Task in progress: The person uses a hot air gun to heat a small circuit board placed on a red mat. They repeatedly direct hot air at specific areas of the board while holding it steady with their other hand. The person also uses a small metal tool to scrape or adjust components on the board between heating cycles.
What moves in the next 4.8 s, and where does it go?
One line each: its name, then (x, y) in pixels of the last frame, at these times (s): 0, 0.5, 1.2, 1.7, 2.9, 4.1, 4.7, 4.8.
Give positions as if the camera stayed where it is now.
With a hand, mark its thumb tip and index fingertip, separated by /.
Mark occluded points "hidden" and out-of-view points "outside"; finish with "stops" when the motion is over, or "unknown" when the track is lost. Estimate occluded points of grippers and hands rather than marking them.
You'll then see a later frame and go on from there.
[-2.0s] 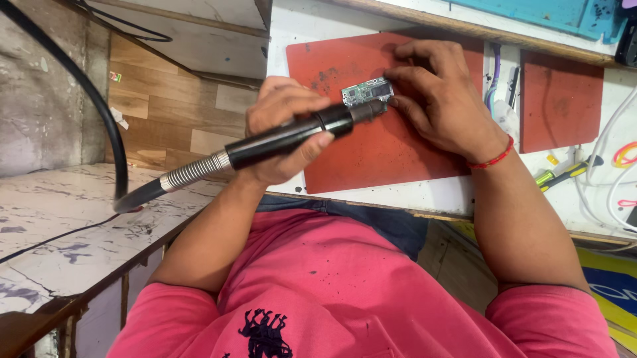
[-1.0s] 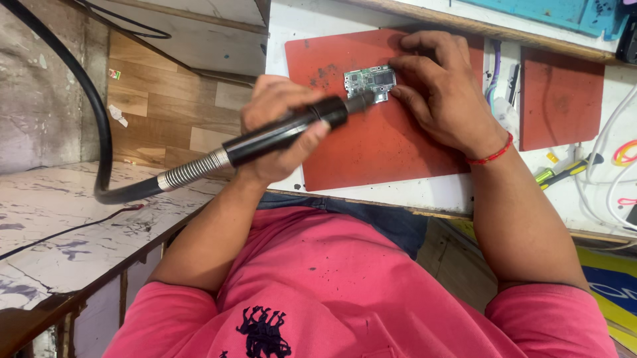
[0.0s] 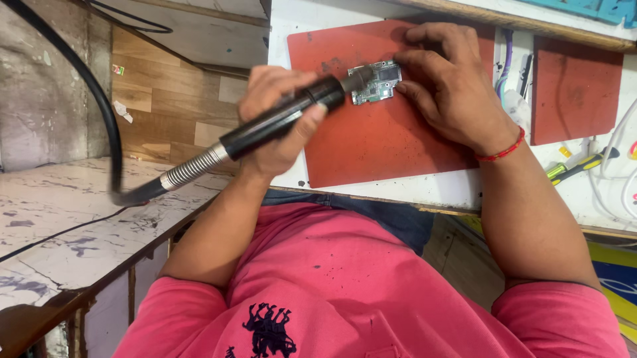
black hot air gun: (283, 118) (282, 119) (277, 115) (277, 118) (285, 128) (284, 126) (289, 139) (298, 152)
small green circuit board: (374, 83) (371, 96) (373, 88) (371, 87) (370, 81) (368, 77) (382, 102) (385, 112)
left hand: (324, 114)/(314, 85) (328, 119)/(318, 88) (321, 113)/(310, 85) (324, 114)/(313, 87) (322, 121)/(315, 93) (324, 122)/(314, 90) (334, 138)/(331, 112) (334, 136)/(331, 113)
right hand: (400, 86)/(403, 63) (397, 100)/(395, 69) (402, 91)/(401, 65) (398, 92)/(399, 67) (397, 88)/(396, 63) (396, 87)/(395, 60) (416, 113)/(413, 80) (416, 114)/(412, 83)

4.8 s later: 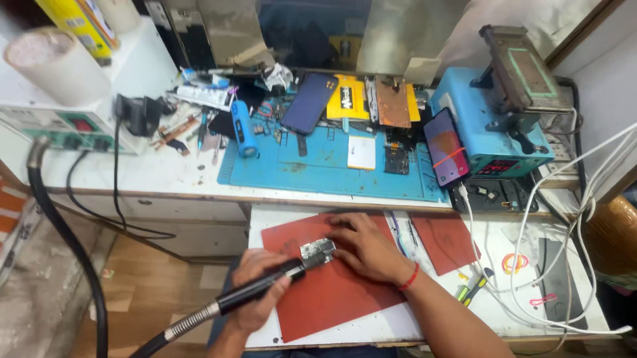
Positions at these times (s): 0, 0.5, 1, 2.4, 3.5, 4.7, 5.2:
black hot air gun: (261, 285) (253, 273) (252, 271) (249, 274) (257, 279) (258, 284) (250, 281)
small green circuit board: (317, 251) (312, 242) (311, 244) (308, 246) (307, 238) (303, 240) (300, 238)
left hand: (284, 270)/(281, 256) (280, 263)/(278, 248) (279, 262)/(274, 246) (275, 264)/(270, 250) (279, 270)/(270, 252) (281, 275)/(274, 256) (275, 269)/(266, 250)
right hand: (337, 249)/(330, 231) (329, 244)/(324, 227) (329, 244)/(322, 225) (326, 246)/(319, 229) (326, 240)/(320, 224) (324, 241)/(315, 226) (323, 244)/(315, 227)

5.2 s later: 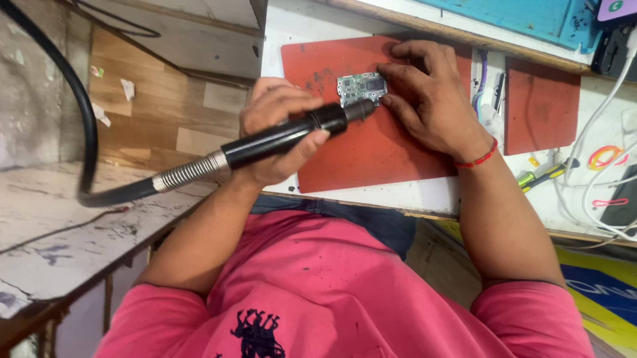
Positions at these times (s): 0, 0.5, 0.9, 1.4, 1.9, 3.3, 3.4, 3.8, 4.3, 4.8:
black hot air gun: (285, 136) (293, 128) (286, 120) (278, 110) (279, 116) (283, 116) (289, 124) (282, 117) (288, 117) (284, 121)
small green circuit board: (361, 88) (365, 90) (365, 90) (365, 90) (370, 83) (373, 85) (369, 74) (371, 85) (369, 76) (370, 71)
left hand: (322, 128)/(312, 96) (328, 124)/(323, 100) (323, 127)/(317, 104) (311, 97)/(302, 77) (319, 114)/(309, 86) (320, 105)/(309, 80) (331, 126)/(322, 96) (321, 106)/(311, 84) (325, 116)/(316, 88) (325, 118)/(315, 90)
right hand: (389, 104)/(386, 75) (364, 149)/(365, 61) unknown

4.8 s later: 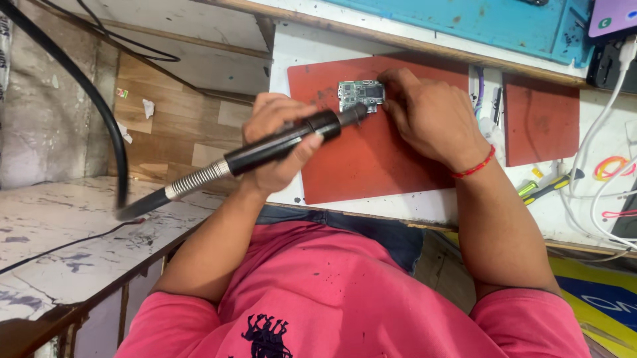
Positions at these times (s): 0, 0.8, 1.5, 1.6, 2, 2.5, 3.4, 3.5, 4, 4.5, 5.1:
black hot air gun: (283, 143) (276, 148) (281, 144) (283, 149) (279, 139) (274, 136) (275, 135) (283, 150) (272, 144) (278, 152) (271, 133)
small green circuit board: (360, 95) (375, 99) (368, 103) (367, 104) (367, 116) (363, 108) (360, 111) (357, 105) (360, 95) (356, 107) (359, 107)
left hand: (321, 139)/(312, 113) (314, 137)/(303, 111) (319, 141)/(309, 111) (324, 154)/(317, 120) (316, 132)/(305, 106) (312, 129)/(303, 103) (313, 127)/(301, 101) (326, 156)/(317, 122) (316, 137)/(304, 108) (319, 149)/(310, 119) (303, 133)/(294, 105)
right hand: (388, 101)/(388, 79) (402, 95)/(401, 75) (391, 104)/(389, 81) (391, 105)/(385, 84) (391, 114)/(378, 91) (388, 108)/(386, 85) (388, 115)/(377, 88) (387, 112)/(377, 87) (387, 100)/(387, 74) (384, 113)/(380, 90) (389, 109)/(386, 92)

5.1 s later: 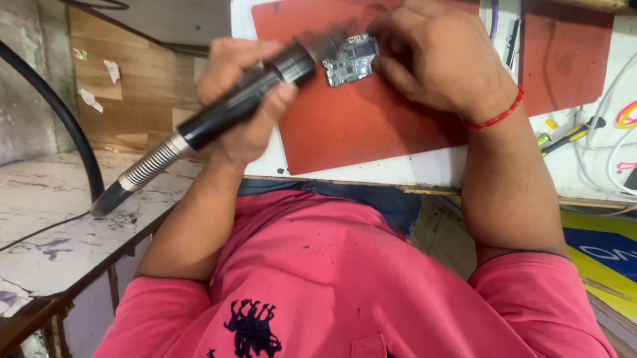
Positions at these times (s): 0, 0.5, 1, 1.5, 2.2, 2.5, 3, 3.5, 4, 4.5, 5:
black hot air gun: (247, 98) (250, 106) (250, 108) (240, 110) (257, 116) (263, 118) (272, 104) (263, 109) (245, 98) (237, 97) (241, 119)
small green circuit board: (351, 61) (349, 60) (349, 47) (353, 46) (353, 51) (352, 50) (357, 60) (355, 57) (359, 48) stops
left hand: (285, 95)/(271, 61) (299, 99)/(283, 65) (301, 105)/(287, 71) (283, 99)/(276, 70) (304, 112)/(294, 77) (309, 116)/(298, 79) (319, 101)/(298, 54) (307, 104)/(292, 66) (285, 81)/(270, 54) (275, 78)/(264, 55) (282, 109)/(267, 75)
right hand: (387, 61)/(383, 40) (385, 63)/(384, 40) (383, 52)/(384, 25) (373, 66)/(376, 25) (386, 57)/(380, 25) (383, 57)/(382, 26) (388, 60)/(383, 32) (386, 57)/(384, 30) (394, 48)/(392, 26) (384, 64)/(382, 22) (391, 60)/(385, 27)

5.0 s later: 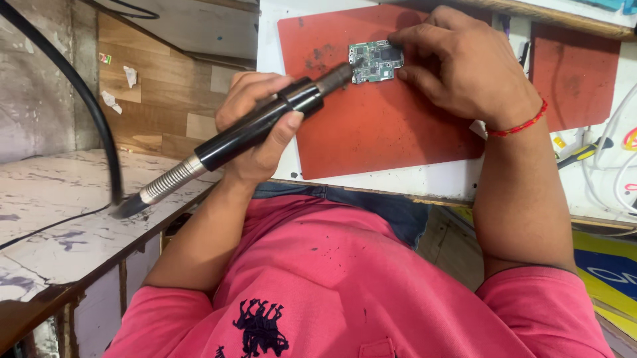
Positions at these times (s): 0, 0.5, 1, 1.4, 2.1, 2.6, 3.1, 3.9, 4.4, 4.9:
black hot air gun: (260, 126) (272, 143) (293, 126) outside hidden hidden hidden hidden hidden hidden
small green circuit board: (375, 61) (366, 67) (364, 73) (363, 79) (363, 79) (372, 93) (367, 111) (370, 93) (372, 79) (377, 88)
purple toothbrush: (502, 39) (502, 39) (502, 39) (502, 39) (502, 39) (502, 39) (507, 81) (370, 135) hidden hidden
left hand: (299, 118)/(286, 86) (316, 140)/(305, 104) (276, 128)/(266, 85) outside outside (360, 111)/(356, 70) (359, 128)/(350, 95) (363, 114)/(345, 82) (363, 107)/(348, 74) (365, 108)/(350, 78)
right hand: (403, 74)/(399, 43) (396, 70)/(397, 47) (335, 121)/(323, 67) (389, 52)/outside (497, 60)/(509, 61) (470, 98)/(504, 78) (511, 95)/(519, 90) (404, 140)/(390, 95) (419, 118)/(404, 81) unknown

